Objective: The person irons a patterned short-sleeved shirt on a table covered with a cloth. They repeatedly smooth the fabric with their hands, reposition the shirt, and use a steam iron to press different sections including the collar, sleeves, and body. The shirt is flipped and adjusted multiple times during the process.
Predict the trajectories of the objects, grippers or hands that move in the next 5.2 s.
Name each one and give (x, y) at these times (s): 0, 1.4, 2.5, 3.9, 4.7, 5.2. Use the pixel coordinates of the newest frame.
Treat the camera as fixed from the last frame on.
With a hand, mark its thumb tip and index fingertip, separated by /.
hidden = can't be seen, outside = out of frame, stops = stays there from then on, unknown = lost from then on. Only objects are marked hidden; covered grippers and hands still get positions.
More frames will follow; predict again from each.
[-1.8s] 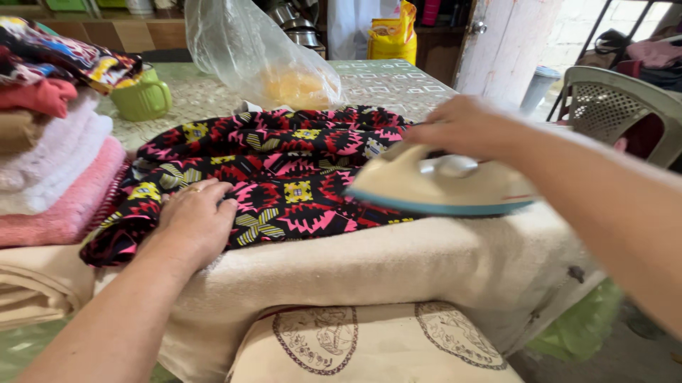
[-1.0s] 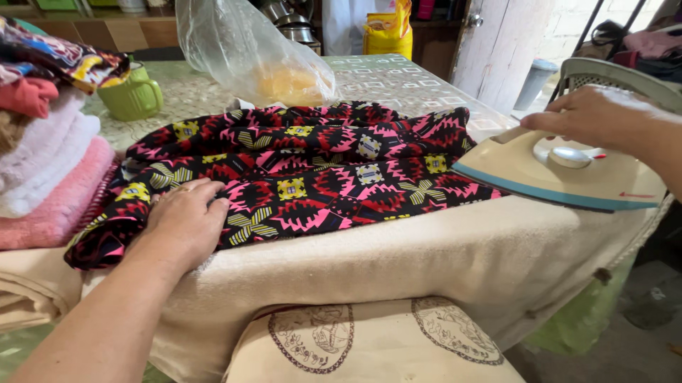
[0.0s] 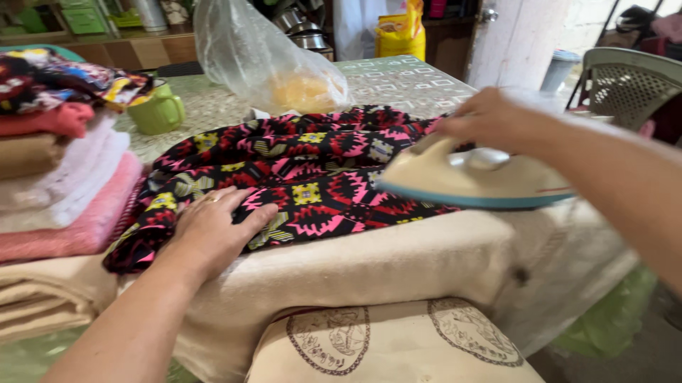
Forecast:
cream and teal steam iron: (477, 172) (602, 146) stops
black, pink and yellow patterned shirt: (293, 179) (333, 176) (409, 201) (478, 206) (434, 236) (394, 245)
left hand: (271, 211)/(243, 187) (253, 179)/(222, 158) (303, 211)/(325, 179) (397, 225)/(415, 166) (368, 210)/(381, 225) (309, 186)/(329, 194)
right hand: (429, 127)/(443, 133) (385, 247)/(382, 186) (504, 222)/(509, 223) (506, 203)/(457, 185) (433, 206)/(429, 146) (392, 195)/(388, 202)

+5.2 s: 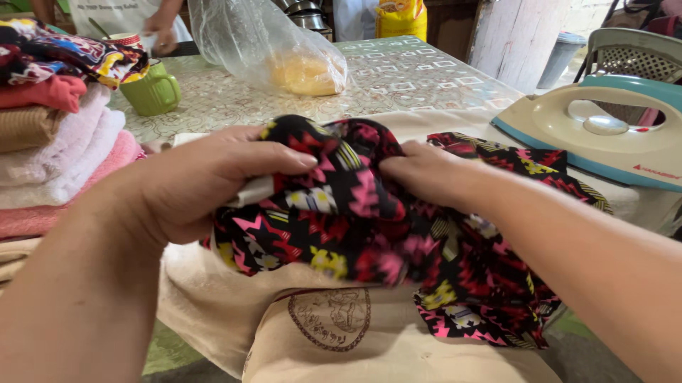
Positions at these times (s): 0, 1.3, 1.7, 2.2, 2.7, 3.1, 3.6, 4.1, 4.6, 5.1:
cream and teal steam iron: (599, 132) (599, 132) (599, 132) (599, 132) (599, 132) (599, 132) (599, 132) (599, 132) (568, 135) (338, 179)
black, pink and yellow patterned shirt: (394, 223) (395, 268) (360, 227) (349, 234) (363, 227) (358, 234) (369, 236) (369, 239) (361, 242) (346, 269)
left hand: (309, 158)/(328, 168) (334, 214)/(339, 226) (191, 140)/(210, 142) (225, 146)/(228, 154) (235, 135)/(235, 147) (255, 172)/(217, 162) (253, 173)/(244, 175) (263, 179)/(247, 190) (246, 180)/(244, 175) (232, 177)/(236, 174)
right hand: (392, 174)/(388, 182) (419, 206)/(406, 202) (502, 176)/(492, 164) (498, 168)/(504, 170) (563, 123)/(538, 110) (438, 171)/(437, 145) (516, 167)/(526, 142) (598, 107)/(618, 63) (585, 105)/(592, 75) (296, 120)/(332, 135)

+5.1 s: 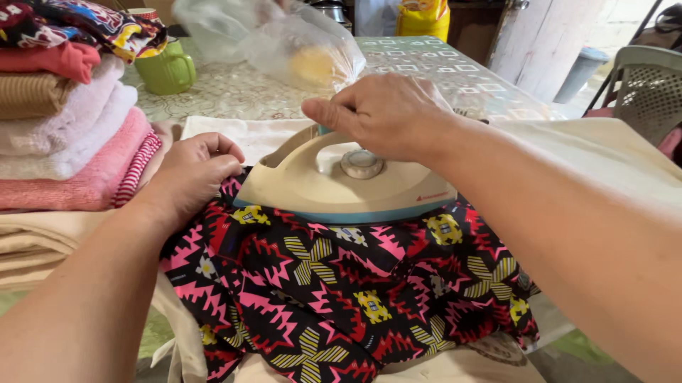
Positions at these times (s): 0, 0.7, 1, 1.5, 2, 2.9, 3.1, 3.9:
cream and teal steam iron: (352, 179) (507, 143) (365, 171) (528, 137) (397, 181) (457, 185) (366, 194) (485, 148)
black, pink and yellow patterned shirt: (346, 271) (365, 253) (353, 269) (361, 252) (361, 268) (365, 263) (349, 283) (365, 257)
left hand: (237, 167)/(241, 164) (242, 166)/(245, 167) (240, 160)/(243, 163) (235, 160)/(238, 162) (240, 163)/(242, 165) (244, 162)/(247, 163) (246, 161)/(247, 165) (251, 157)/(245, 171)
right hand: (311, 113)/(345, 132) (502, 96)/(516, 109) (333, 122)/(361, 126) (514, 93)/(528, 105) (367, 129)/(384, 135) (430, 114)/(446, 133) (322, 136)/(356, 143) (467, 103)/(488, 123)

